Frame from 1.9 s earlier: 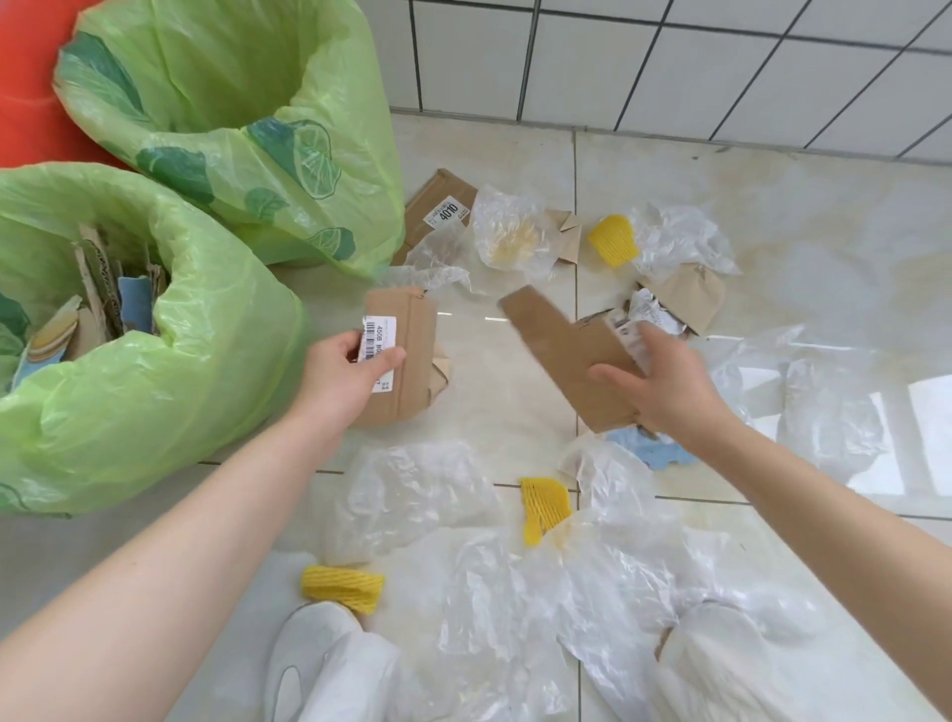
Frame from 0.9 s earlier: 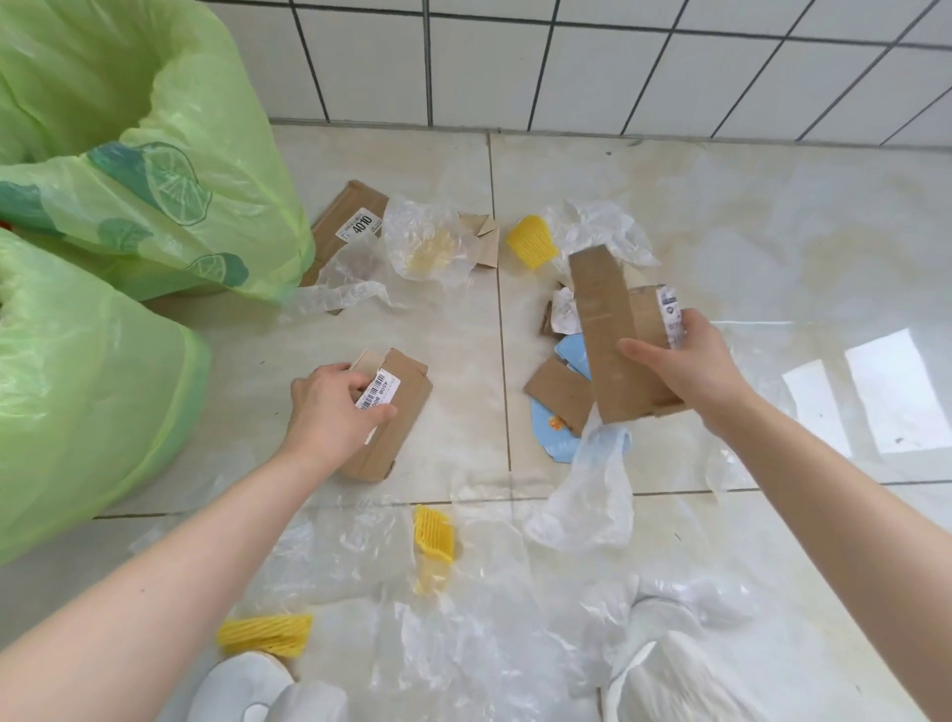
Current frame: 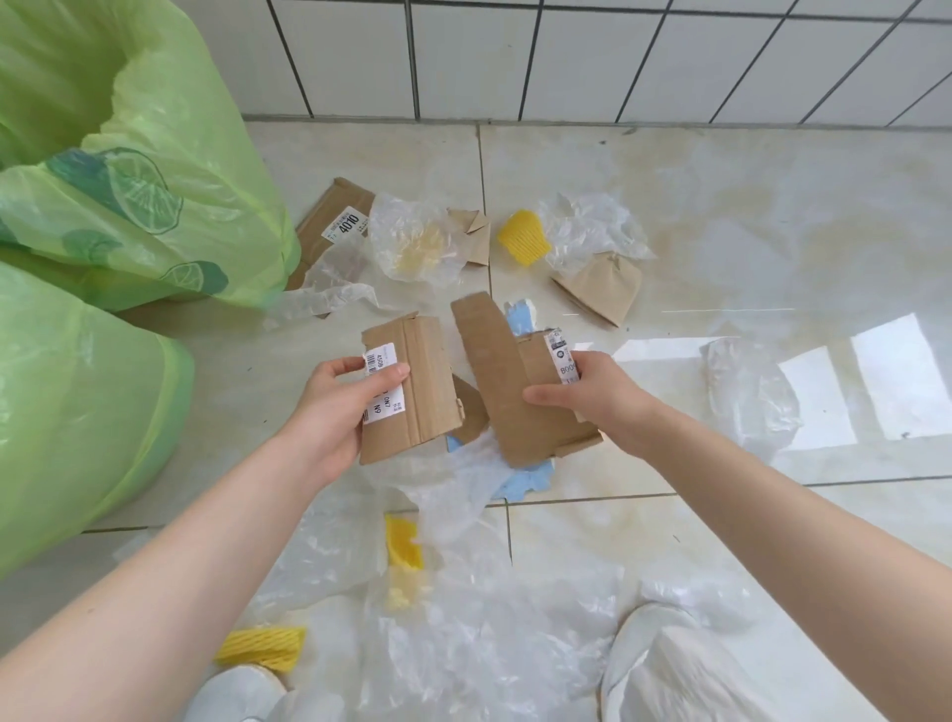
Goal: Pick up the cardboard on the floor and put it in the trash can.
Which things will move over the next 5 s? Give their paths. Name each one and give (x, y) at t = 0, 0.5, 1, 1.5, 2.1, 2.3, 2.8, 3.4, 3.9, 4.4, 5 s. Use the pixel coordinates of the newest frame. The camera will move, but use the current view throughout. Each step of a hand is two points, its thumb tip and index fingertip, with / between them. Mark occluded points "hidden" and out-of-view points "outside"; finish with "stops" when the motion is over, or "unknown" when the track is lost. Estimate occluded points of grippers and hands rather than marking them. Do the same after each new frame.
folded cardboard with barcode label: (408, 387) (458, 391) (478, 510) (445, 392) (455, 430) (451, 430) (380, 426) outside outside outside outside
L-shaped cardboard piece: (521, 384) (607, 371) (639, 389) (578, 358) (484, 359) (469, 359) (476, 333) outside outside outside outside
yellow net sleeve: (402, 546) (402, 546) (386, 603) (388, 574) stops
whitish plastic wrapper: (446, 484) (500, 484) hidden hidden hidden hidden hidden hidden hidden hidden hidden
left hand: (404, 369)/(375, 361) (455, 377)/(460, 375) (481, 497)/(486, 490) (451, 378)/(442, 367) (461, 422)/(446, 393) (457, 425)/(433, 409) (388, 417)/(366, 406) outside outside outside (355, 422)/(369, 406)
right hand: (525, 396)/(529, 380) (620, 364)/(595, 369) (653, 381)/(631, 383) (593, 350)/(578, 345) (490, 353)/(501, 337) (488, 354)/(492, 337) (485, 335)/(493, 324) (102, 270)/(80, 228) outside outside (519, 374)/(507, 371)

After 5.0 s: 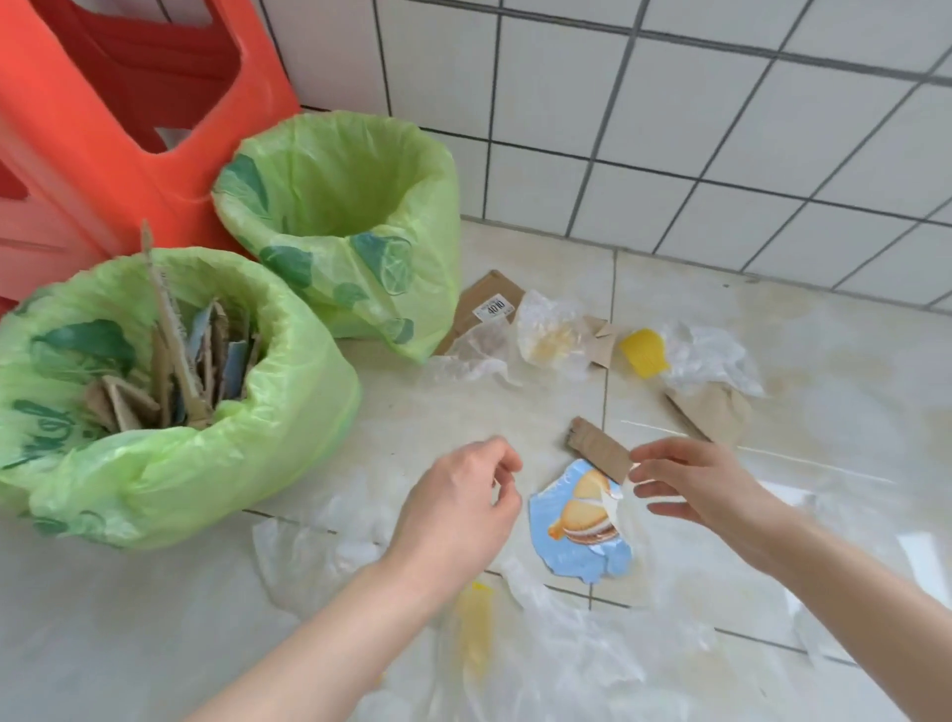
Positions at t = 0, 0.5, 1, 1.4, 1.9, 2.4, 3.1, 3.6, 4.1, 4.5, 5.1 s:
blue printed carton scrap: (580, 523) (592, 523) (571, 558) (530, 565) (521, 570) (523, 554) (498, 317) (499, 278) (505, 325) (497, 321) (496, 323)
small corrugated cardboard rectangle: (599, 448) (599, 448) (599, 448) (599, 448) (599, 448) (599, 448) (566, 449) (591, 302) (563, 386) (613, 291) (569, 305)
tan cardboard sheet: (711, 411) (711, 411) (716, 414) (696, 461) (668, 472) (651, 445) (599, 461) (604, 339) (591, 416) (623, 331) (588, 337)
cardboard with 4010 label: (483, 308) (483, 308) (483, 308) (483, 308) (483, 308) (483, 308) (483, 308) (483, 308) (483, 308) (484, 330) (480, 336)
crumpled clear plastic wrapper: (550, 330) (550, 330) (550, 330) (550, 330) (550, 330) (550, 330) (550, 330) (550, 330) (544, 375) (563, 390) (563, 390)
left hand: (508, 477)/(520, 467) (583, 542)/(637, 516) (584, 538)/(616, 505) (545, 556)/(555, 505) (528, 563)/(544, 512) (535, 532)/(530, 499) (486, 314)/(493, 302) (485, 273)/(485, 267) (493, 337)/(493, 336) (493, 333)/(481, 323) (495, 336)/(480, 318)
right hand: (644, 474)/(632, 468) (723, 495)/(722, 469) (690, 483)/(697, 432) (709, 491)/(699, 456) (676, 493)/(682, 437) (640, 441)/(665, 410) (581, 465)/(585, 431) (597, 337)/(609, 332) (584, 406)/(593, 399) (623, 325)/(631, 330) (583, 328)/(598, 317)

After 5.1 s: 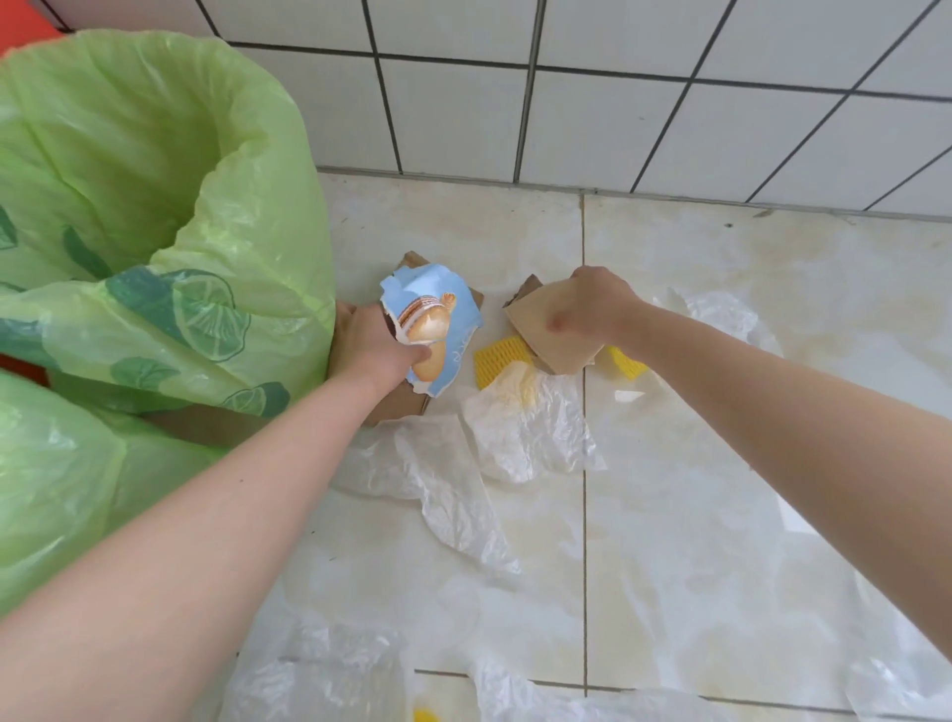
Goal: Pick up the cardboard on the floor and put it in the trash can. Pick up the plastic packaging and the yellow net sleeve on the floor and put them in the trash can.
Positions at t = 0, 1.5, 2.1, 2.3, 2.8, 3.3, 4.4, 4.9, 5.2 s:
blue printed carton scrap: (431, 325) hidden outside outside outside stops
tan cardboard sheet: (555, 326) outside outside outside outside stops
cardboard with 4010 label: (405, 357) hidden outside outside outside stops
yellow net sleeve: outside outside outside outside outside outside (411, 572) (418, 581) (418, 581)
large clear plastic bag: (532, 695) (532, 695) (532, 695) (532, 695) (532, 695) (532, 695) (490, 675) (521, 682) (521, 682)
whitish plastic wrapper: hidden hidden hidden hidden hidden outside (636, 523) (665, 523) (665, 523)
right hand: (547, 318)/(565, 296) outside outside outside outside (410, 696)/(371, 611) (635, 623)/(642, 532) outside/(799, 652) outside/(829, 694)

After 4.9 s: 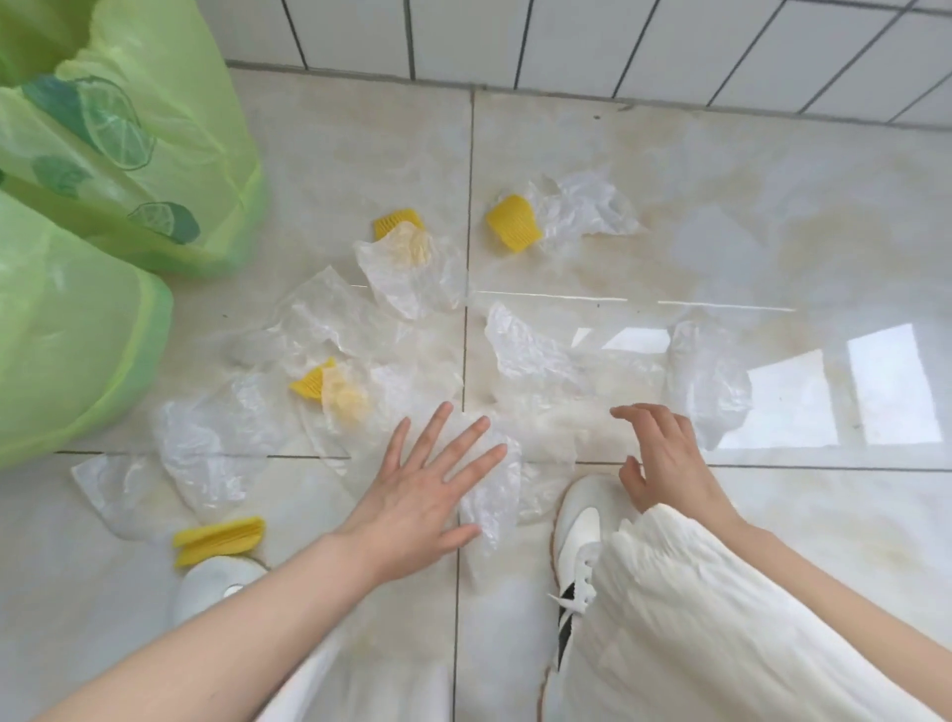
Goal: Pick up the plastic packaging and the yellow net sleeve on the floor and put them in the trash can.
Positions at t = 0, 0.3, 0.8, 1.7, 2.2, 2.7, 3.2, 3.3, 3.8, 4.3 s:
yellow net sleeve: (327, 386) (327, 386) (327, 386) (327, 386) (327, 386) (327, 386) (327, 386) (327, 386) (327, 386) (299, 429)
clear plastic pouch: (707, 378) (707, 378) (707, 378) (723, 383) (659, 332) hidden hidden hidden hidden hidden
large clear plastic bag: (394, 424) (394, 424) (394, 424) (394, 424) (394, 424) (398, 435) (391, 454) (384, 452) (270, 495) (186, 572)
whitish plastic wrapper: (528, 350) (528, 350) (528, 350) (528, 350) (528, 350) (520, 347) (521, 365) (513, 367) (368, 359) (366, 435)
left hand: (483, 520)/(503, 440) (504, 518)/(534, 441) (520, 434)/(526, 392) (500, 474)/(544, 432) (551, 441)/(554, 430) (388, 420)/(391, 398) (392, 520)/(386, 484) (370, 530)/(382, 501) (228, 491)/(214, 486) (179, 520)/(139, 502)
right hand: (640, 473)/(620, 424) (661, 537)/(643, 453) (680, 470)/(633, 415) (721, 428)/(713, 375) (662, 340)/(647, 281) (522, 389)/(516, 327) (546, 380)/(523, 337) (541, 375)/(519, 340) (394, 374)/(360, 334) (308, 444)/(318, 375)

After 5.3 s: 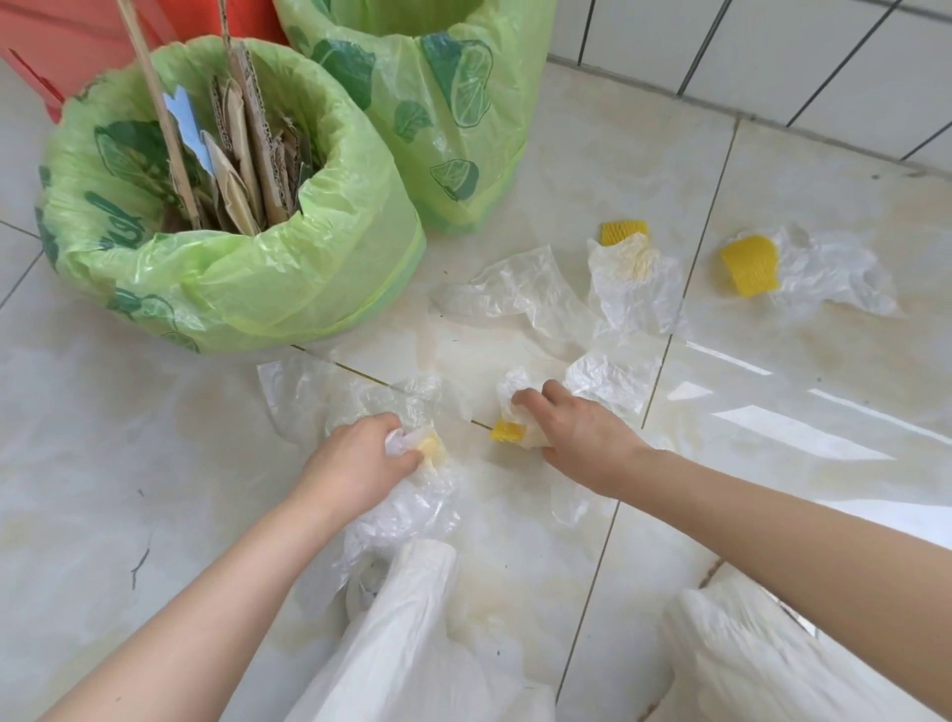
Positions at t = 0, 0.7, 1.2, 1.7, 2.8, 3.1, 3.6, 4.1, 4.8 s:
long yellow net sleeve: (428, 448) outside outside hidden hidden hidden hidden hidden hidden
yellow net sleeve: (509, 430) (579, 20) outside outside (414, 7) stops
clear plastic bag: (390, 405) (390, 405) (390, 405) (390, 405) (390, 405) (390, 405) (405, 414) (420, 423) (408, 396)
large clear plastic bag: (394, 506) (454, 78) outside outside hidden hidden (385, 17) stops
whitish plastic wrapper: (528, 399) (597, 68) outside outside outside outside outside outside hidden
small crumpled plastic wad: (607, 384) (607, 384) (607, 384) (607, 384) (607, 384) (607, 384) (607, 384) (623, 360) (579, 409)
left hand: (418, 446)/(397, 447) (438, 2)/outside outside outside (409, 56)/(382, 14) outside (485, 348)/(504, 307) (391, 465)/(424, 387) (382, 400)/(405, 372)
right hand: (549, 441)/(521, 397) (585, 56)/outside outside outside outside outside (588, 316)/(574, 287) (644, 421)/(598, 359) (604, 420)/(570, 403)

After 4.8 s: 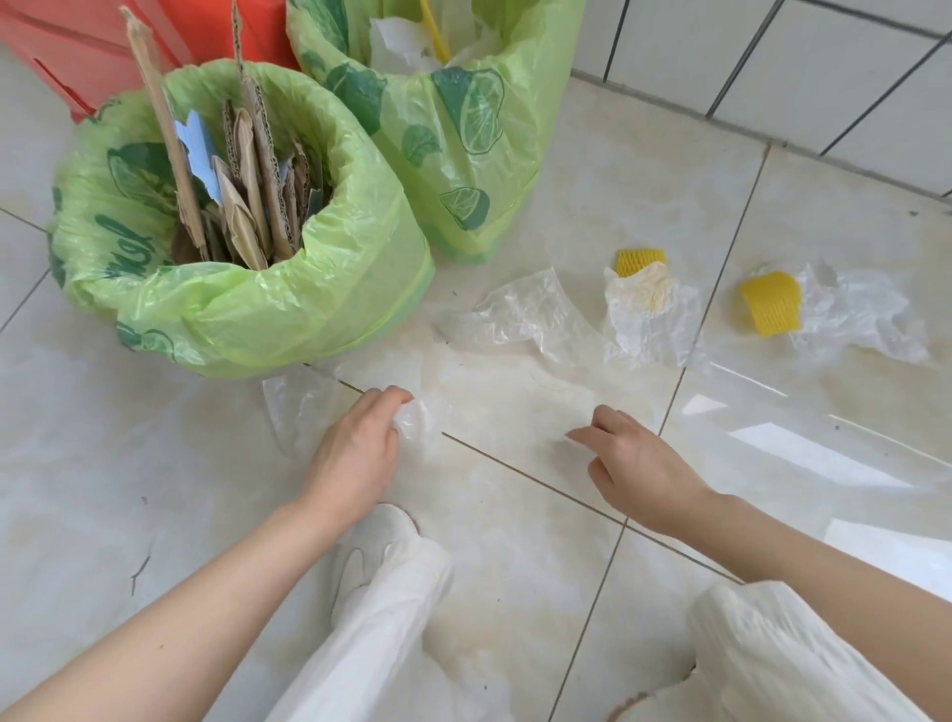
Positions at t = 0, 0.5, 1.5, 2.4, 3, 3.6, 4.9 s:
yellow net sleeve: (772, 302) (772, 302) (772, 302) (772, 302) (720, 376) (796, 477) (796, 477)
crumpled clear plastic wrapper: (652, 314) (652, 314) (652, 314) (660, 293) (610, 319) (690, 264) (624, 366)
long clear plastic wrapper: (524, 316) (502, 314) (604, 428) (808, 316) (749, 381) (897, 338) (812, 304)
crinkled clear plastic bag: (860, 314) (860, 314) (860, 314) (852, 289) (868, 318) (859, 314) (819, 317)
clear plastic bag: (409, 424) (318, 397) (499, 397) (741, 346) (683, 391) (714, 177) (682, 307)
small clear plastic wrapper: (297, 412) (281, 387) hidden hidden hidden hidden hidden
left hand: (383, 427)/(408, 398) (306, 430)/(288, 427) (467, 403)/(461, 415) (692, 309)/(715, 299) (599, 382)/(651, 369) (664, 198)/(672, 187) (639, 296)/(658, 269)
right hand: (607, 459)/(574, 437) (564, 331)/(528, 289) (646, 406)/(591, 384) (838, 325)/(860, 290) (789, 380)/(781, 368) (885, 296)/(908, 325) (858, 325)/(847, 284)

